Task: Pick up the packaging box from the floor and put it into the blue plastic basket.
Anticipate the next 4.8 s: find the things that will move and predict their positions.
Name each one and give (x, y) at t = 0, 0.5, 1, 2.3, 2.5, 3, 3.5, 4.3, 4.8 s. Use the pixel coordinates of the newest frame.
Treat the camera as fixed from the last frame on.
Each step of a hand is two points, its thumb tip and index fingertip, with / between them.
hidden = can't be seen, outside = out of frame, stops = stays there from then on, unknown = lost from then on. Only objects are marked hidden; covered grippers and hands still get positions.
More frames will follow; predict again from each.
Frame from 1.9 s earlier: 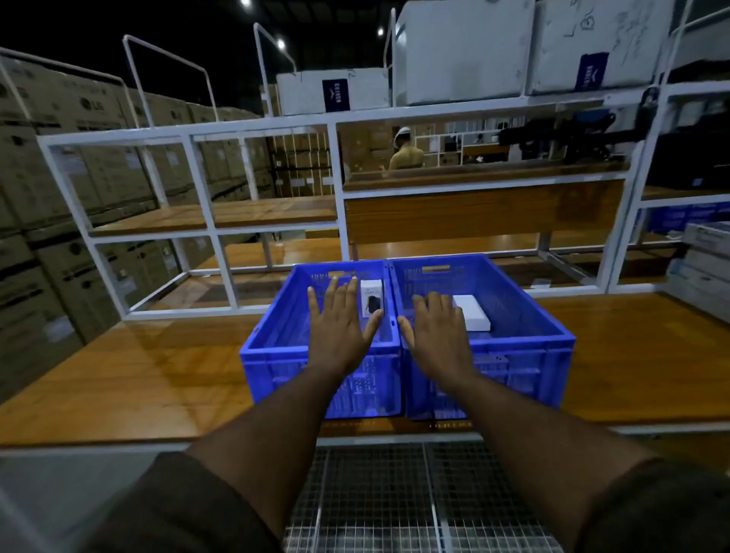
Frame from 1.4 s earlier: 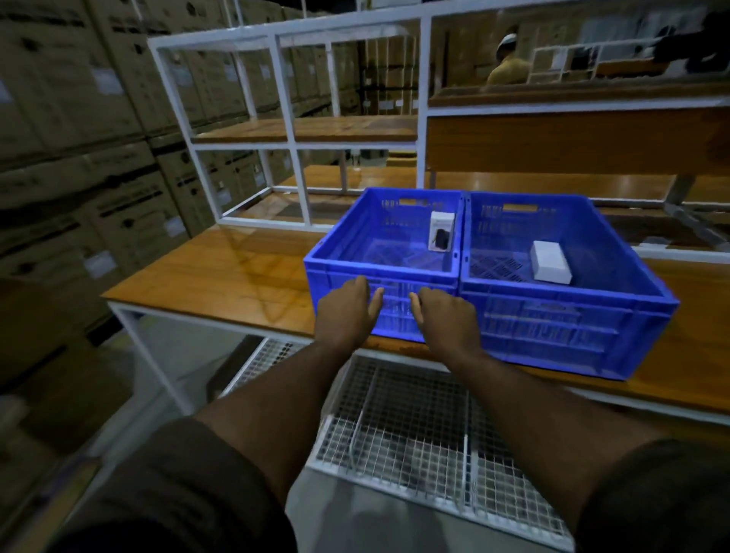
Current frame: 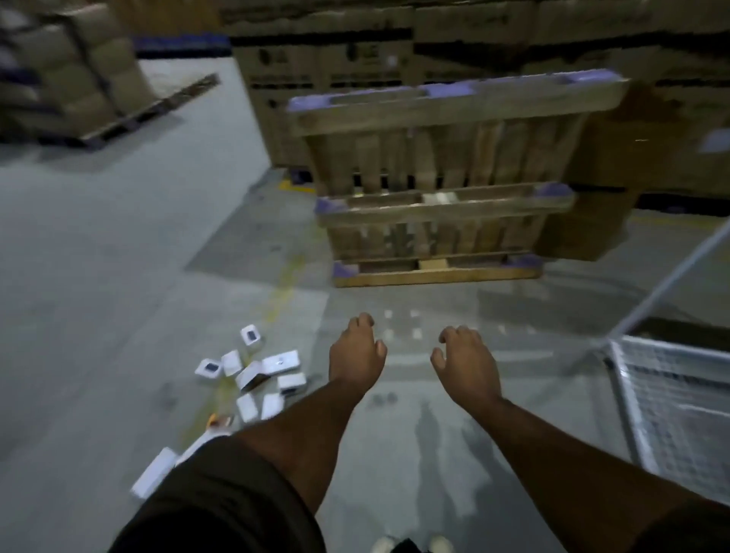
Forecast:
white and brown Halley 20K power bank box: (292, 382) (292, 382) (292, 382) (292, 382) (292, 382) (292, 382) (285, 387) (264, 384) (254, 392)
left hand: (376, 340)/(369, 322) (307, 364)/(290, 340) (245, 369)/(228, 353) (211, 315)/(196, 319) (210, 320)/(196, 324) (241, 349)/(236, 359) (273, 381)/(275, 393) (255, 374)/(260, 375) (247, 380)/(249, 383)
right hand: (435, 347)/(439, 341) (353, 347)/(354, 337) (289, 333)/(291, 319) (240, 285)/(241, 280) (230, 289)/(230, 285) (250, 337)/(250, 332) (285, 382)/(281, 375) (247, 366)/(253, 365) (248, 371)/(247, 359)

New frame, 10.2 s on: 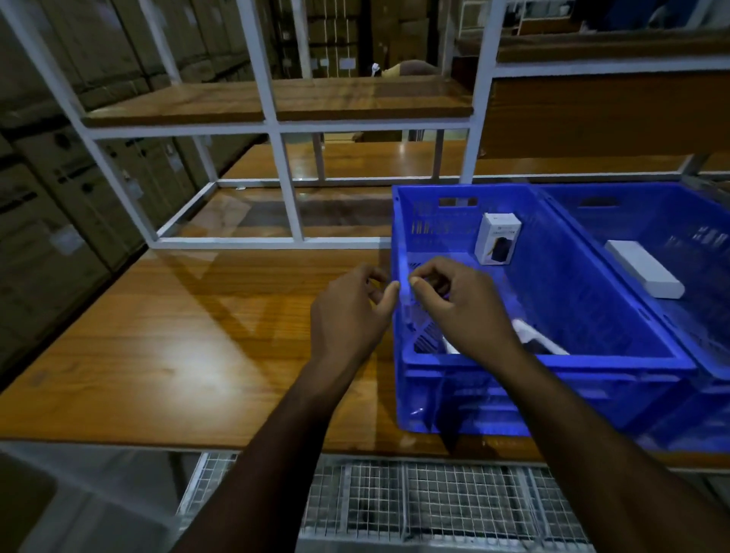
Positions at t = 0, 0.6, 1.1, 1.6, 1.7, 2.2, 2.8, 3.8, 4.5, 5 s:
left hand: (392, 281)/(380, 279) (250, 377)/(221, 373) outside unknown
right hand: (407, 279)/(406, 286) (266, 392)/(264, 344) outside unknown

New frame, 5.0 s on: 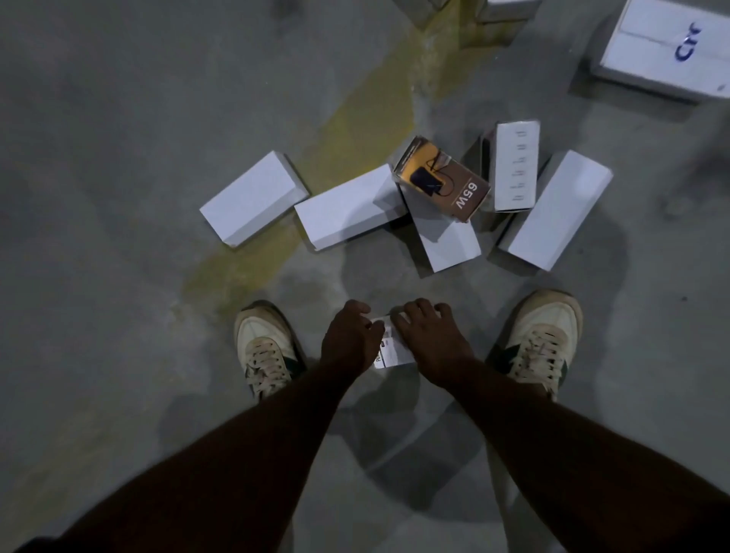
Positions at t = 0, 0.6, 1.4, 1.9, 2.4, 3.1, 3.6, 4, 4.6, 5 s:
white and brown Halley 20K power bank box: (390, 342) (428, 243) (355, 228) hidden hidden hidden hidden hidden hidden hidden
white and brown Halley 20K power bank box: (441, 179) (441, 179) (459, 154) hidden hidden hidden hidden hidden hidden hidden
left hand: (378, 322)/(366, 311) (430, 228)/(421, 233) (380, 210)/(341, 221) unknown
right hand: (415, 355)/(396, 309) (455, 243)/(431, 247) (470, 172)/(493, 145) unknown

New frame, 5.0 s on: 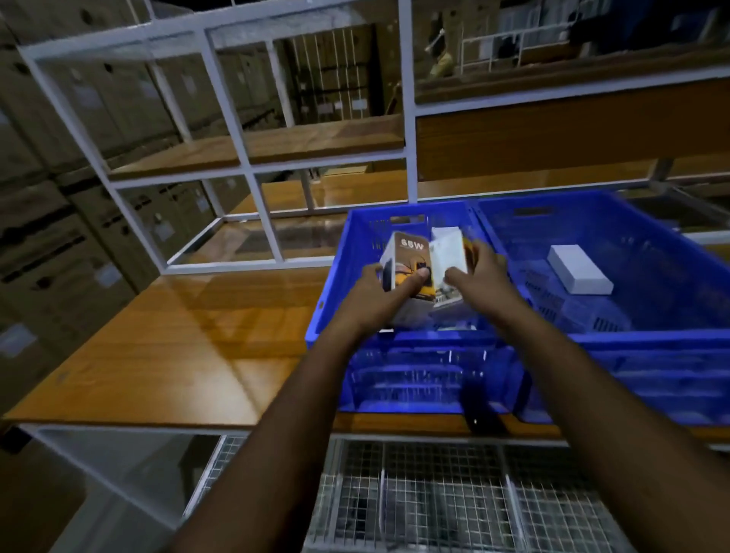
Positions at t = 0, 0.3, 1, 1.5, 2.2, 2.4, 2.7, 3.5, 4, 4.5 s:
white and brown Halley 20K power bank box: (407, 269) (423, 309) hidden hidden hidden hidden hidden hidden hidden hidden
white and brown Halley 20K power bank box: (451, 265) (451, 308) (455, 313) (455, 313) hidden hidden hidden hidden hidden hidden
left hand: (428, 270)/(400, 278) (424, 307)/(396, 329) (356, 289)/(348, 301) (201, 390)/(195, 410) unknown
right hand: (445, 271)/(467, 244) (441, 308)/(453, 311) (368, 288)/(375, 293) (209, 390)/(216, 395) outside unknown

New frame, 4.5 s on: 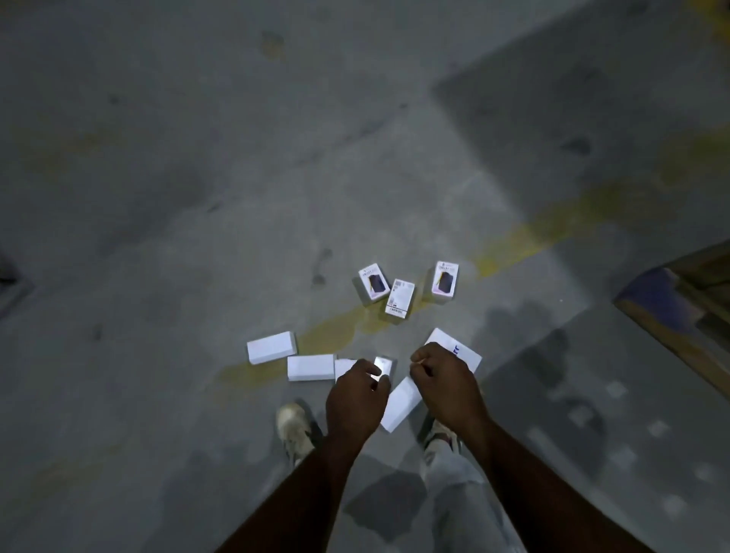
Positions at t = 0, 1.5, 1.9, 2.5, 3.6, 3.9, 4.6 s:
white and brown Halley 20K power bank box: (382, 367) (369, 326) (387, 292) (417, 253) hidden hidden hidden
white and brown Halley 20K power bank box: (399, 299) (404, 299) (420, 295) (556, 250) hidden hidden hidden
left hand: (384, 375)/(380, 373) (370, 313)/(358, 314) (371, 275)/(388, 282) (425, 224)/(428, 219) unknown
right hand: (416, 365)/(412, 367) (390, 309)/(420, 302) (421, 305)/(415, 298) (494, 319)/(573, 243) unknown

